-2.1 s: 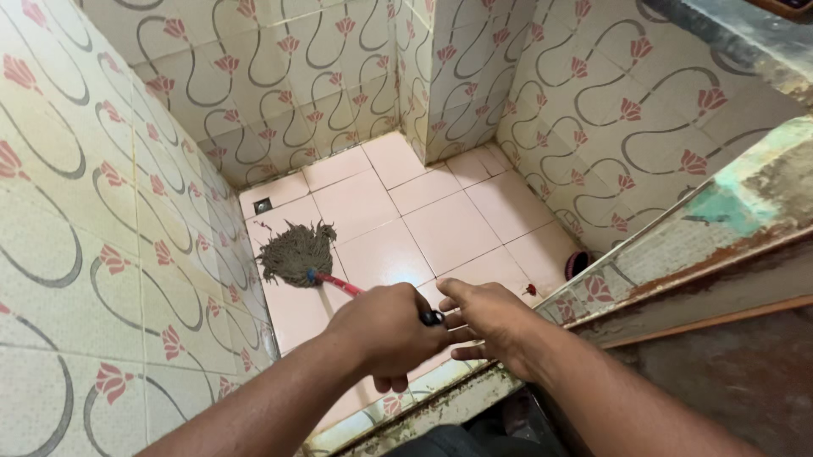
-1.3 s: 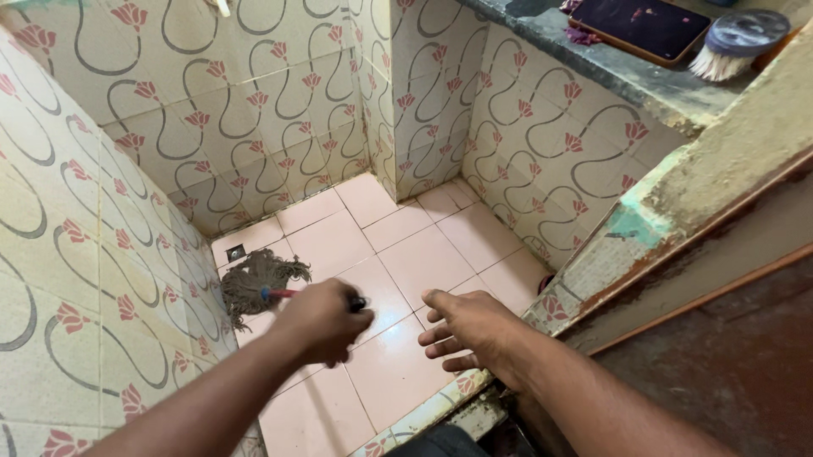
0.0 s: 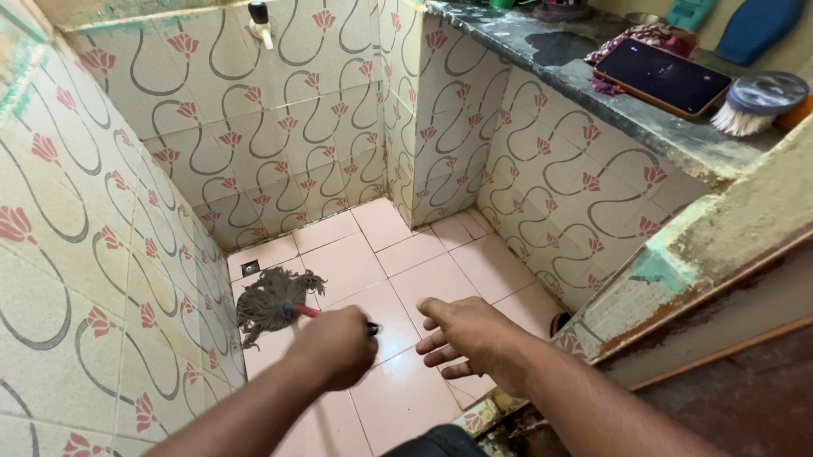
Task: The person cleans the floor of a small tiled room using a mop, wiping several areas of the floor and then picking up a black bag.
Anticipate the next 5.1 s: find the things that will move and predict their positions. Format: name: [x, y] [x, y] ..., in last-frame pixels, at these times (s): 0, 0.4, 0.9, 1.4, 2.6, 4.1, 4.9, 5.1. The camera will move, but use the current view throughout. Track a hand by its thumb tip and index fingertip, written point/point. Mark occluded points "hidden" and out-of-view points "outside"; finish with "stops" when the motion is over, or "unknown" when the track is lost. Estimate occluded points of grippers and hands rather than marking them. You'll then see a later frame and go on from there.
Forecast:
string mop with red handle: [287, 307] [297, 311] [284, 291] [306, 310] [308, 297] [293, 274] [308, 283] [300, 269]
left hand: [364, 341]/[356, 341] [379, 342]/[366, 348] [297, 348]/[288, 356] [398, 392]/[377, 397] [380, 394]/[369, 396] [250, 362]/[253, 354] [338, 395]/[329, 390] [265, 379]/[265, 373]
right hand: [424, 302]/[428, 330] [421, 299]/[425, 326] [415, 306]/[420, 335] [411, 311]/[417, 337] [409, 310]/[414, 338] [419, 323]/[423, 348] [401, 342]/[404, 372] [416, 350]/[419, 380]

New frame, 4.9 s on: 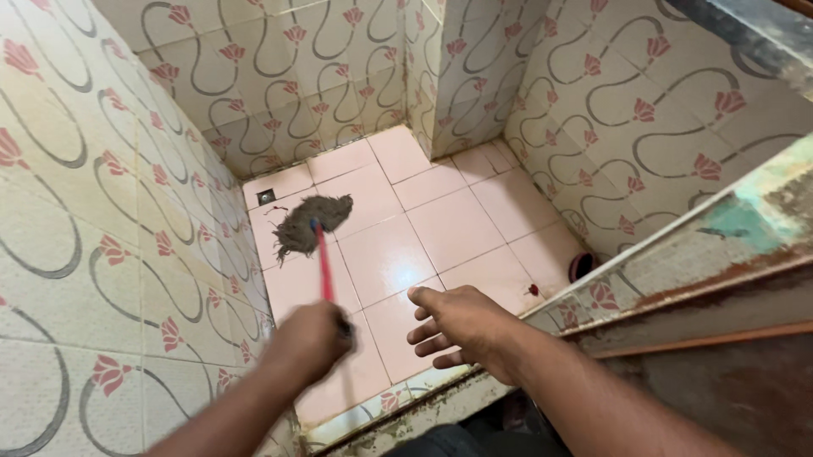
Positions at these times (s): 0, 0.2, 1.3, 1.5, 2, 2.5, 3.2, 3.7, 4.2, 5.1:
string mop with red handle: [315, 227] [307, 212] [304, 209] [316, 229] [351, 280] [301, 212] [336, 278] [302, 214] [330, 268] [314, 239]
left hand: [350, 343]/[340, 336] [275, 323]/[275, 317] [245, 314]/[250, 309] [348, 346]/[339, 343] [512, 421]/[480, 405] [238, 327]/[245, 316] [431, 413]/[417, 393] [281, 300]/[282, 297] [443, 401]/[420, 398] [340, 341]/[325, 357]
right hand: [417, 292]/[419, 322] [433, 301]/[435, 331] [445, 320]/[441, 350] [444, 322]/[441, 352] [447, 316]/[436, 358] [452, 330]/[449, 361] [413, 327]/[411, 357] [441, 332]/[436, 361] [407, 334]/[407, 365] [418, 332]/[417, 361]

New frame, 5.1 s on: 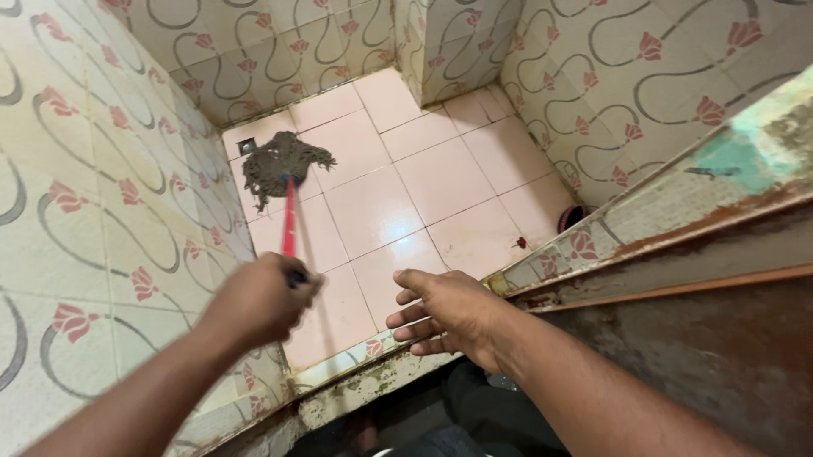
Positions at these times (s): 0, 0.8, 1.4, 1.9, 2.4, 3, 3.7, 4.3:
string mop with red handle: [290, 180] [321, 239] [286, 157] [308, 205] [307, 183] [306, 160] [343, 224] [316, 155]
left hand: [321, 285]/[307, 301] [303, 307]/[289, 323] [236, 237]/[234, 250] [268, 335]/[269, 322] unknown
right hand: [399, 275]/[400, 304] [395, 287]/[395, 317] [440, 280]/[436, 308] [400, 287]/[402, 315] [377, 288]/[381, 316] [388, 290]/[391, 317] [434, 275]/[411, 297] [412, 274]/[399, 305]

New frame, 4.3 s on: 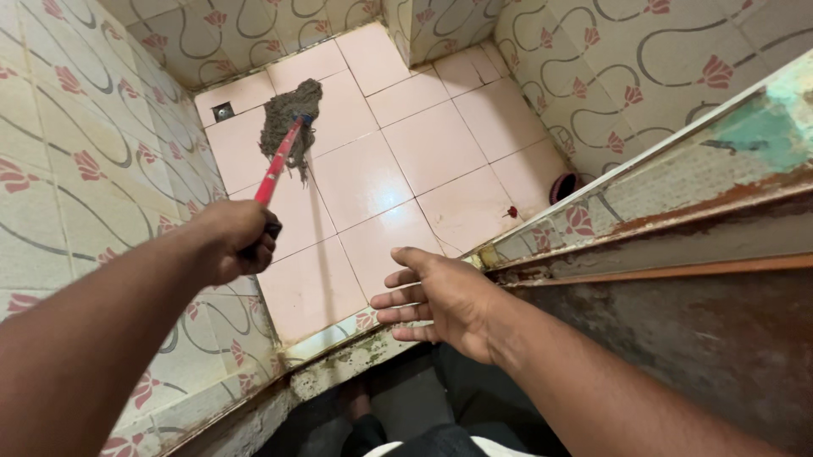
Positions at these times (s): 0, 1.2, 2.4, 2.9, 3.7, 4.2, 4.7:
string mop with red handle: [299, 124] [338, 168] [340, 147] [326, 104] [361, 169] [452, 143] [409, 159]
left hand: [277, 220]/[275, 224] [417, 274]/[422, 285] [394, 182]/[398, 202] [294, 164]/[300, 174] [427, 308]/[420, 329] [466, 287]/[456, 300] [410, 284]/[411, 291]
right hand: [401, 251]/[388, 282] [428, 234]/[406, 268] [429, 242]/[411, 272] [450, 236]/[431, 265] [374, 257]/[371, 279] [430, 222]/[425, 248] [376, 242]/[380, 258]

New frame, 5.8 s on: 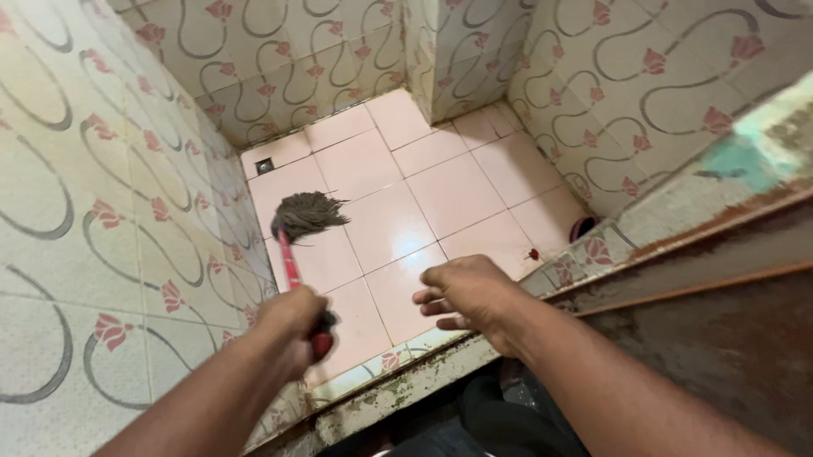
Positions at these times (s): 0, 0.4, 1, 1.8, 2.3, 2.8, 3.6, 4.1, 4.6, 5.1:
string mop with red handle: [285, 227] [270, 227] [455, 212] [345, 237] [333, 208] [390, 246] [387, 189] [404, 239] [398, 171] [417, 230]
left hand: [320, 302]/[317, 314] [289, 315]/[280, 333] [411, 335]/[399, 326] [318, 363]/[312, 343] [288, 307]/[288, 311] [376, 367]/[357, 358] [384, 283]/[367, 276] [397, 332]/[372, 325] [368, 240]/[362, 254] [431, 337]/[409, 338]
right hand: [427, 276]/[420, 286] [416, 311]/[419, 323] [420, 285]/[401, 301] [319, 355]/[317, 340] [431, 318]/[432, 329] [410, 312]/[409, 330] [478, 292]/[472, 309] [424, 310]/[423, 330] [463, 291]/[460, 307] [413, 274]/[401, 293]

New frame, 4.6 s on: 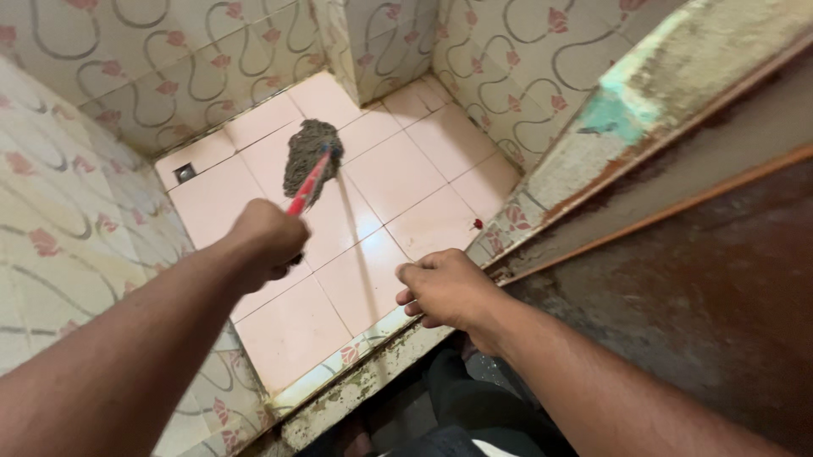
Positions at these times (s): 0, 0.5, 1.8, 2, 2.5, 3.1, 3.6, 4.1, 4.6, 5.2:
string mop with red handle: [321, 155] [344, 215] [244, 227] [222, 250] [304, 196] [405, 193] [256, 219] [281, 213] [450, 175] [287, 203]
left hand: [300, 231]/[295, 246] [359, 322]/[342, 327] [349, 347]/[328, 347] [345, 330]/[350, 329] [379, 305]/[365, 278] [377, 316]/[383, 320] [321, 349]/[319, 342] [377, 308]/[380, 300] [412, 301]/[417, 292] [343, 339]/[344, 329]
right hand: [398, 271]/[399, 287] [352, 259]/[341, 281] [290, 323]/[300, 331] [293, 324]/[305, 338] [346, 257]/[350, 291] [353, 272]/[357, 295] [282, 339]/[293, 350] [330, 286]/[336, 311] [392, 258]/[389, 276] [306, 321]/[314, 334]

